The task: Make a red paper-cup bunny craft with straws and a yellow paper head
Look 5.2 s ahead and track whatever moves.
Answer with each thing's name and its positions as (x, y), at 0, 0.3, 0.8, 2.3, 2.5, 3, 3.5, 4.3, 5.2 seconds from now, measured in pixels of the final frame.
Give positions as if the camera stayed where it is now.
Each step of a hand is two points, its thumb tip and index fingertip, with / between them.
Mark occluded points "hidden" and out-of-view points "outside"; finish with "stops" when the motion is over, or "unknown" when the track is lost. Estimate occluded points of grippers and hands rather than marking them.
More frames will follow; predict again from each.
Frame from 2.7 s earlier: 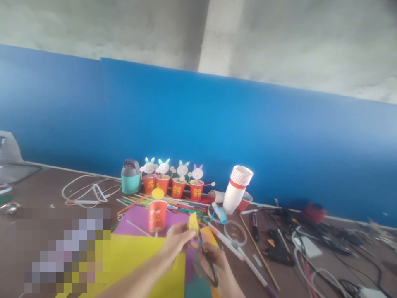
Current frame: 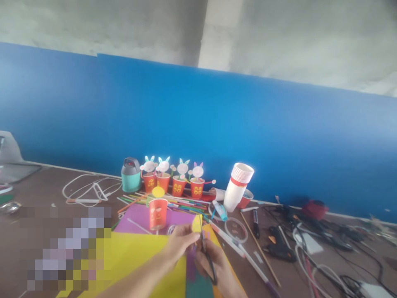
left hand: (203, 232)/(200, 239) (203, 232)/(201, 238) (202, 233)/(201, 238) (201, 235)/(199, 239) (202, 236)/(199, 240) (201, 234)/(194, 239) (200, 232)/(192, 238) stops

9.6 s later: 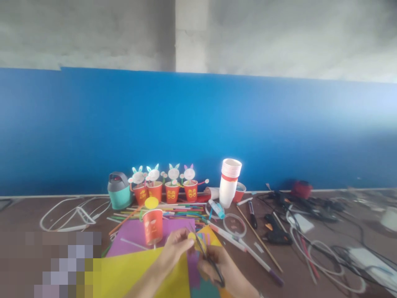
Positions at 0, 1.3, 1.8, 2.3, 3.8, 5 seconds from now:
black-handled scissors: (205, 256) (217, 240) (207, 249) stops
right hand: (195, 261)/(204, 269) (205, 248)/(207, 237) (198, 258)/(194, 248) (198, 255)/(192, 242) (198, 252)/(197, 254) (199, 253)/(202, 258)

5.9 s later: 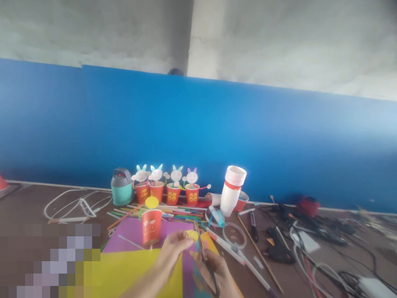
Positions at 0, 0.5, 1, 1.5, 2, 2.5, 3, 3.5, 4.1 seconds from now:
black-handled scissors: (203, 255) (204, 254) (206, 253) (208, 252) (203, 258) (202, 257) (203, 254) (221, 247) (203, 256)
small yellow paper piece: (192, 236) (192, 235) (199, 254) (191, 238) (192, 240) (192, 240) (192, 238) (202, 248) (196, 237)
left hand: (194, 241)/(190, 243) (193, 239)/(188, 241) (199, 266)/(195, 264) (198, 240)/(196, 246) (200, 240)/(198, 247) (199, 241)/(197, 246) (199, 240)/(197, 246) (211, 255)/(207, 257) (200, 242)/(195, 251)

